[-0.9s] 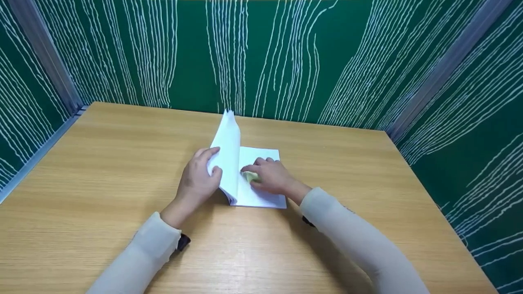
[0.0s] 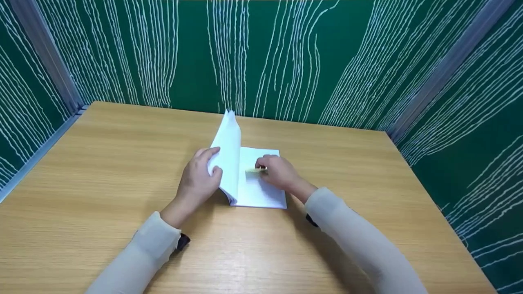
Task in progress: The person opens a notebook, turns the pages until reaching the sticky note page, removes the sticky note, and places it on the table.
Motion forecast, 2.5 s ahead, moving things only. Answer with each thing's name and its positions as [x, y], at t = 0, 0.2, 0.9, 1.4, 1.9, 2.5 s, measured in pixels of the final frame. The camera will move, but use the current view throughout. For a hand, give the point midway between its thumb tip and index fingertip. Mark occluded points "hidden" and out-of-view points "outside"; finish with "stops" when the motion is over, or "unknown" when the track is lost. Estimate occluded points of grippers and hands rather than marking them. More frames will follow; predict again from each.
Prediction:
yellow sticky note: [255, 171] [256, 166] [268, 157] [289, 160] [299, 165] [298, 170]
right hand: [268, 170] [269, 164] [281, 156] [304, 158] [314, 164] [306, 173]

